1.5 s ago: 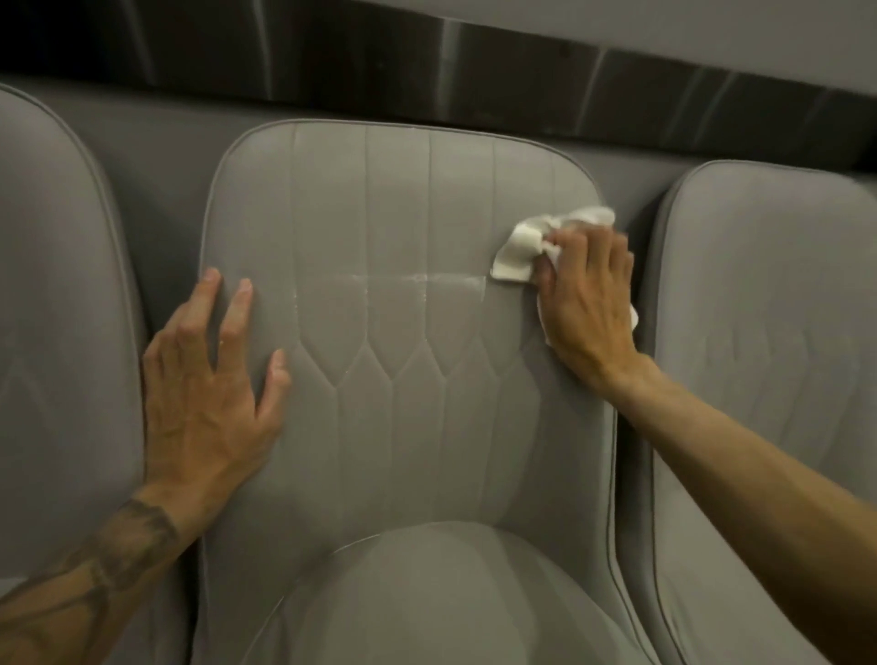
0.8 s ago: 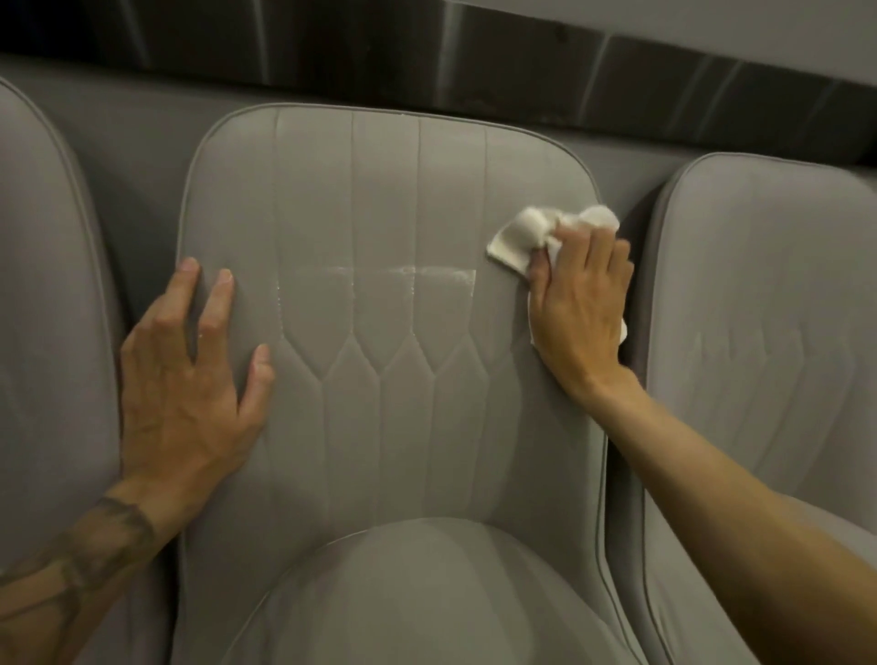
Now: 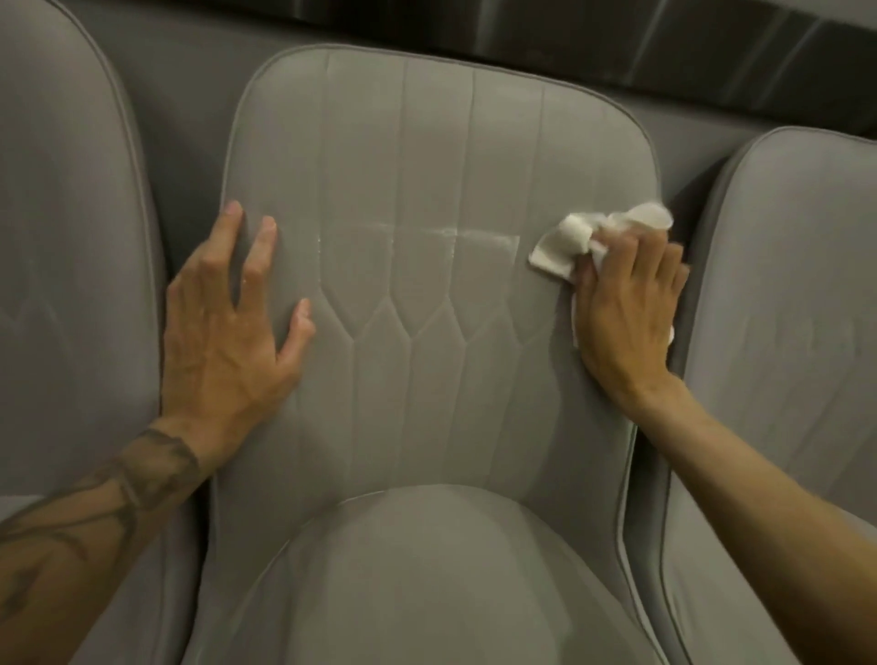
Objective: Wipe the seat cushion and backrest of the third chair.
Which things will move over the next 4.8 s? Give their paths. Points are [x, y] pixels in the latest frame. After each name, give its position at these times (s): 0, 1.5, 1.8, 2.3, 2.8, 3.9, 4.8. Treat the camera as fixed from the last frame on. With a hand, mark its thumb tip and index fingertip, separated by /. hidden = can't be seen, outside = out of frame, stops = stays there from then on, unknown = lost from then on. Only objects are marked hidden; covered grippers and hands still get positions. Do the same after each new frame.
white cleaning cloth: [595, 247] [521, 459] [556, 257] [555, 173] [491, 236] [515, 188] [463, 343]
right hand: [592, 254]/[611, 246] [533, 470]/[523, 452] [552, 259]/[565, 248] [548, 175]/[568, 171] [487, 236]/[505, 229] [500, 188]/[523, 182] [459, 350]/[465, 334]

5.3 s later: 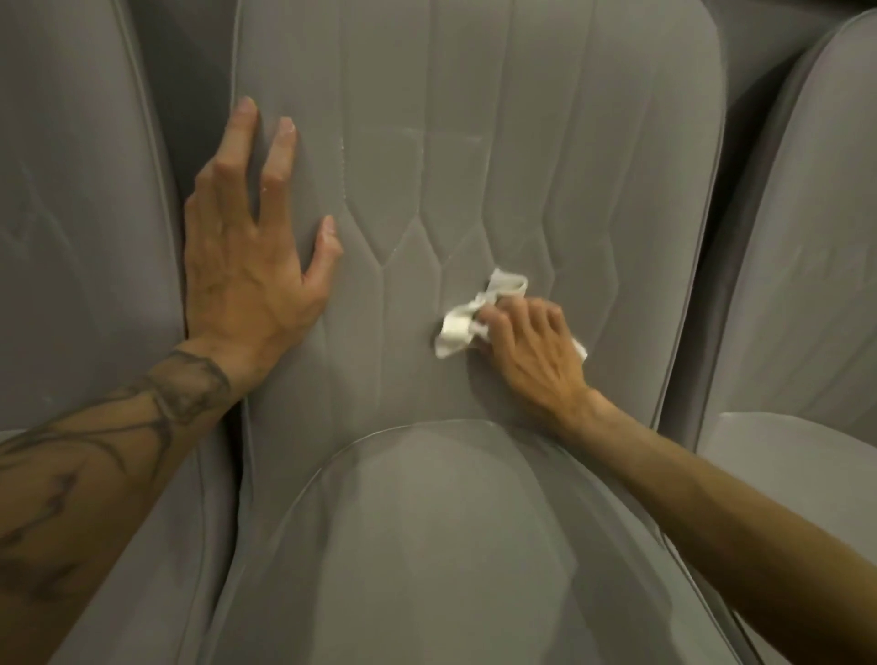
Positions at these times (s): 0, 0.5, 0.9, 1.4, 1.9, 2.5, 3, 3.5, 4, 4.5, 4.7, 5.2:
white cleaning cloth: [484, 318] [507, 227] [530, 153] [502, 23] [444, 50] [388, 185] [377, 156] [353, 100] [369, 233] [383, 229] [382, 214] [438, 267]
left hand: [320, 216]/[267, 120] [318, 214]/[266, 122] [318, 217]/[269, 121] [319, 219]/[269, 123] [321, 220]/[273, 125] [311, 216]/[273, 125] [311, 214]/[274, 123] [312, 214]/[261, 128] [308, 207]/[252, 123] stops
right hand: [486, 330]/[484, 308] [507, 231]/[519, 216] [519, 160]/[538, 145] [499, 17]/[526, 15] [440, 56]/[461, 48] [379, 194]/[392, 177] [367, 160]/[380, 141] [342, 102]/[359, 89] [352, 254]/[362, 229] [370, 237]/[378, 216] [372, 225]/[387, 206] [433, 276]/[444, 261]

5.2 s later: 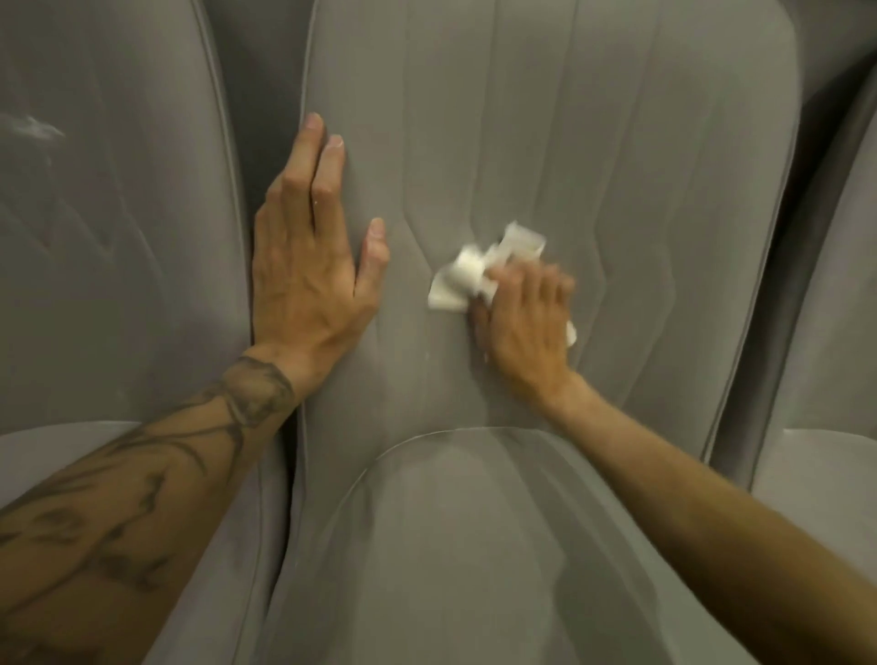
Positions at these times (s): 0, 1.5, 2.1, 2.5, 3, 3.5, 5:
white cleaning cloth: [489, 274] [411, 418] [305, 142] [321, 175] [329, 234] [322, 367] outside
left hand: [367, 218]/[321, 138] [265, 213]/[231, 123] [248, 229]/[217, 130] [246, 229]/[217, 129] [243, 231]/[217, 130] [243, 263]/[226, 165] outside
right hand: [484, 283]/[495, 268] [410, 429]/[413, 420] [294, 154]/[316, 137] [315, 188]/[333, 172] [323, 251]/[336, 233] [318, 379]/[324, 361] outside

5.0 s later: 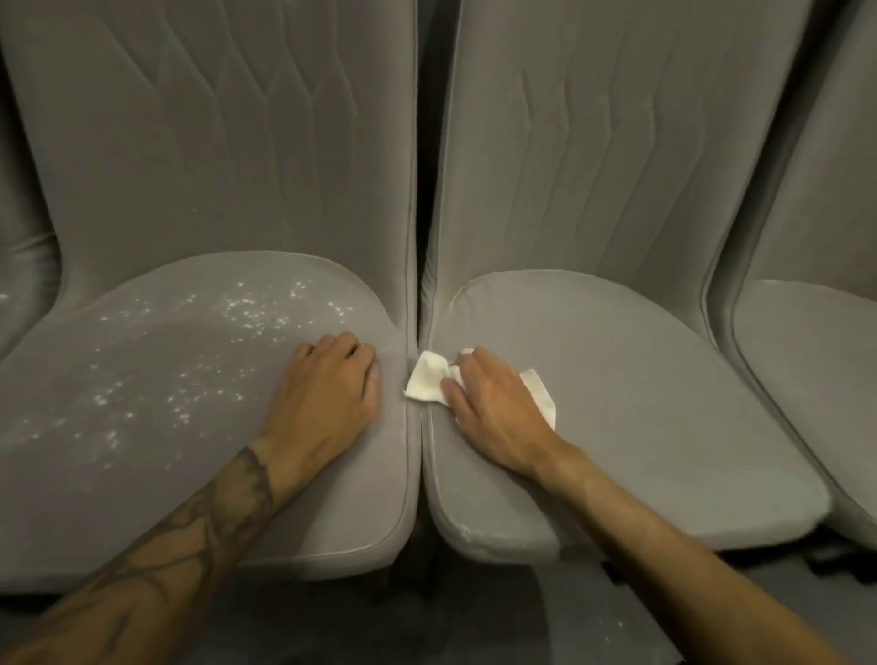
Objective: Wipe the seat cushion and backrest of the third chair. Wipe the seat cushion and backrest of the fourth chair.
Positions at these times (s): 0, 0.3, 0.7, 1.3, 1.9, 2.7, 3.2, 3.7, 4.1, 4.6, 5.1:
white cleaning cloth: [452, 380] [418, 485] [542, 477] [544, 505] [353, 420] [327, 355] [345, 311] [329, 305] [329, 291] [282, 283] [259, 295]
left hand: [367, 365]/[363, 370] [361, 381]/[364, 370] [340, 410]/[348, 394] [278, 440]/[291, 430] [147, 415]/[173, 406] [91, 335]/[102, 335] [94, 325]/[117, 325] [49, 323]/[73, 318] [51, 327]/[73, 320] [38, 323]/[68, 318] [41, 324]/[75, 317]
right hand: [450, 379]/[461, 382] [413, 484]/[421, 486] [538, 480]/[546, 496] [540, 510]/[551, 512] [352, 399]/[398, 379] [324, 343]/[341, 347] [349, 292]/[366, 298] [332, 288]/[352, 290] [337, 290]/[352, 289] [286, 279]/[304, 283] [263, 292]/[272, 295]

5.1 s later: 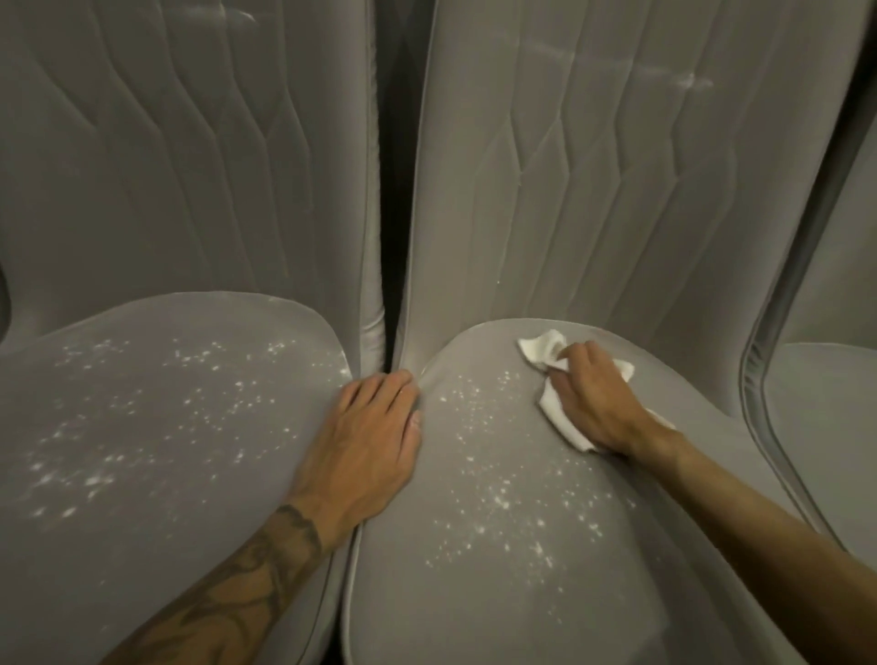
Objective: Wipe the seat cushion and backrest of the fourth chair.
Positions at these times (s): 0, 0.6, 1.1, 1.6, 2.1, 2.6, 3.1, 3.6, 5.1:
white cleaning cloth: [559, 373] [582, 365] [578, 364] [615, 381] [609, 431] [588, 482] [645, 480] [655, 444] [518, 390]
right hand: [566, 371]/[573, 374] [586, 360]/[596, 358] [585, 355]/[595, 354] [624, 381]/[632, 380] [609, 431]/[617, 433] [590, 479]/[593, 478] [650, 479]/[658, 474] [670, 443]/[678, 444] [520, 385]/[532, 385]

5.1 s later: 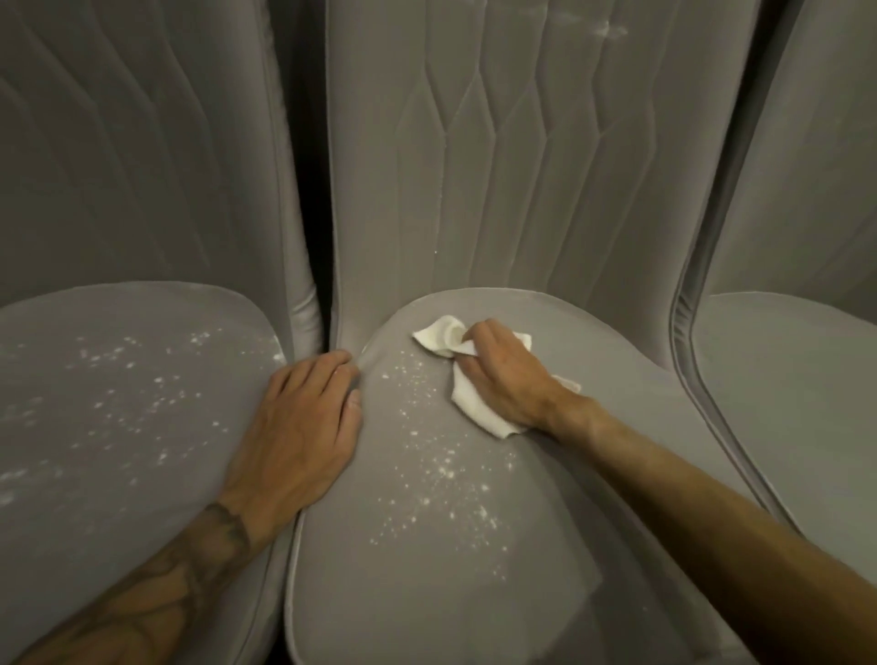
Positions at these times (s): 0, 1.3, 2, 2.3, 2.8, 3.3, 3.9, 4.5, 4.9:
white cleaning cloth: [465, 361] [381, 420] [384, 419] [454, 383] [491, 410] [442, 484] [504, 477] [612, 467] [639, 503]
left hand: [349, 396]/[354, 380] [311, 407]/[330, 403] [314, 422]/[321, 408] [318, 416]/[319, 409] [318, 413]/[318, 407] [319, 420]/[316, 409] stops
right hand: [466, 355]/[478, 354] [373, 415]/[374, 408] [382, 415]/[392, 400] [454, 372]/[463, 363] [494, 403]/[506, 402] [440, 483]/[448, 475] [508, 476]/[511, 457] [616, 464]/[626, 460] [644, 505]/[653, 502]

